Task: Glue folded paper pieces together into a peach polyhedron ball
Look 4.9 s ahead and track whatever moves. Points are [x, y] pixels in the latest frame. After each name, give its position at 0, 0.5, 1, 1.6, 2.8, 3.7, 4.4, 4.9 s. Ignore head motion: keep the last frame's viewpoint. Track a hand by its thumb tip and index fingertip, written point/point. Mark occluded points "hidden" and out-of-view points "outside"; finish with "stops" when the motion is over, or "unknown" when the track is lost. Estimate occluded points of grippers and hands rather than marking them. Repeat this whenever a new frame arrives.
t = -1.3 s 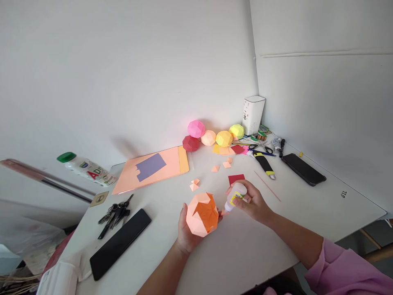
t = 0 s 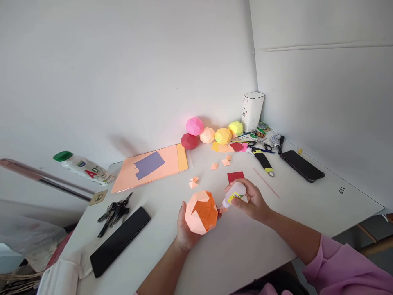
small glue bottle with yellow label: [234, 194] [234, 194] [234, 194] [234, 193] [235, 193] [235, 193] [236, 192] [240, 185]
right hand: [231, 199]/[231, 188] [231, 198]/[232, 190] [230, 199]/[231, 191] [230, 199]/[232, 191] [230, 200]/[233, 191] [229, 199]/[234, 191] [232, 197]/[235, 188] [245, 174]/[239, 178]

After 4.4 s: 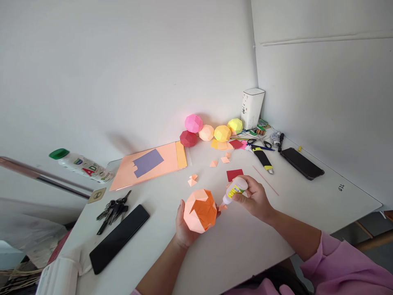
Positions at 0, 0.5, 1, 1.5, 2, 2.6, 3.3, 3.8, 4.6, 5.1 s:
unfinished peach paper polyhedron ball: [200, 211] [205, 212] [209, 215] stops
small glue bottle with yellow label: [235, 190] [239, 182] [239, 204] [232, 207] [232, 208] [231, 207] [232, 205] [232, 204] [230, 202] [231, 199]
left hand: [185, 197]/[208, 196] [189, 201]/[210, 194] [195, 203]/[215, 197] [198, 205]/[218, 200] stops
right hand: [231, 195]/[234, 185] [245, 171]/[238, 176] [246, 213]/[240, 193] [237, 217]/[233, 196] [236, 219]/[231, 201] [235, 215]/[231, 196] [235, 212]/[232, 196] [234, 208]/[232, 197] [232, 200]/[230, 192] [235, 197]/[231, 190]

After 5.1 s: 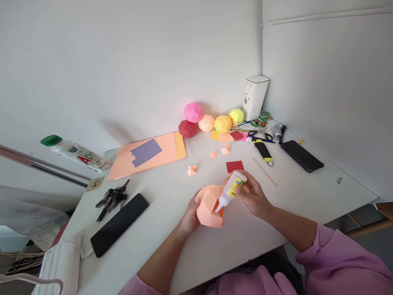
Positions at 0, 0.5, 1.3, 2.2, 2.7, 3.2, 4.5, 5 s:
unfinished peach paper polyhedron ball: [209, 206] [209, 207] [197, 205] [194, 199] [196, 202] [196, 201] [198, 202] [199, 201]
small glue bottle with yellow label: [232, 188] [231, 190] [236, 168] [242, 166] stops
folded peach paper piece: hidden hidden [222, 199] [217, 196] [221, 196] [221, 189] stops
left hand: [199, 195]/[215, 189] [199, 195]/[215, 188] [181, 191]/[208, 187] [180, 186]/[205, 186] [181, 188]/[207, 187] stops
right hand: [235, 187]/[232, 180] [234, 189]/[231, 182] [235, 172]/[243, 173] [220, 199]/[220, 198] [220, 197]/[223, 195] [220, 191]/[223, 192] [218, 192]/[220, 193] [220, 186]/[222, 189]

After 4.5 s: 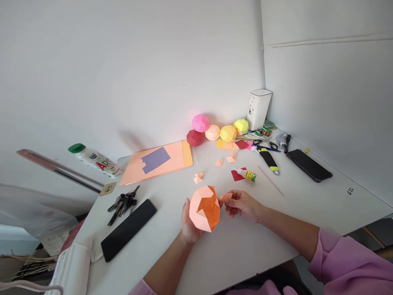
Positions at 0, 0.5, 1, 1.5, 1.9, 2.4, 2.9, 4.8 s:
unfinished peach paper polyhedron ball: [204, 209] [206, 208] [215, 212] [216, 212] stops
folded peach paper piece: [226, 197] [227, 195] [224, 207] stops
left hand: [189, 196]/[212, 192] [190, 196]/[213, 192] [200, 198]/[225, 196] [202, 198]/[227, 197] [204, 201]/[224, 195] stops
right hand: [224, 199]/[226, 201] [226, 193]/[228, 197] [225, 207]/[225, 209] [225, 209]/[224, 210] [225, 204]/[230, 208] [226, 203]/[230, 211] [226, 202]/[231, 211] [226, 204]/[227, 209]

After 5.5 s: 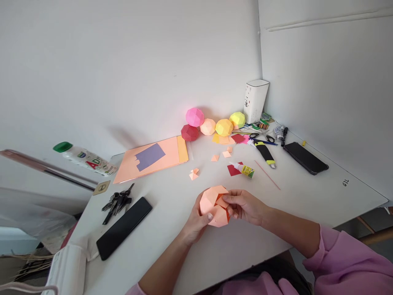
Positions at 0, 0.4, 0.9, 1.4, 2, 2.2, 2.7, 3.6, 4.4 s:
folded peach paper piece: [222, 202] [222, 203] [222, 204] [222, 207] stops
right hand: [222, 195]/[223, 202] [222, 196]/[225, 203] [221, 198]/[224, 205] [221, 199]/[227, 207] [220, 202]/[227, 210] [220, 203]/[227, 209] [220, 204]/[225, 212] [220, 207]/[224, 212] [224, 206]/[230, 220]

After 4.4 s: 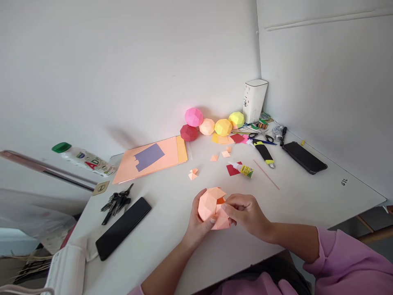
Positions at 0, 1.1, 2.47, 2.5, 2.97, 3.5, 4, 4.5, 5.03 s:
unfinished peach paper polyhedron ball: [213, 208] [213, 209] [217, 214] stops
left hand: [214, 214]/[207, 190] [214, 215]/[205, 190] [222, 227]/[212, 192] [222, 228]/[213, 193] [223, 227]/[214, 194] [224, 228]/[218, 197] [222, 225]/[218, 197] [225, 232]/[220, 201] [223, 227]/[220, 201]
right hand: [222, 205]/[229, 220] [222, 207]/[221, 217] [219, 212]/[227, 217] [220, 213]/[228, 218] [220, 217]/[227, 218] stops

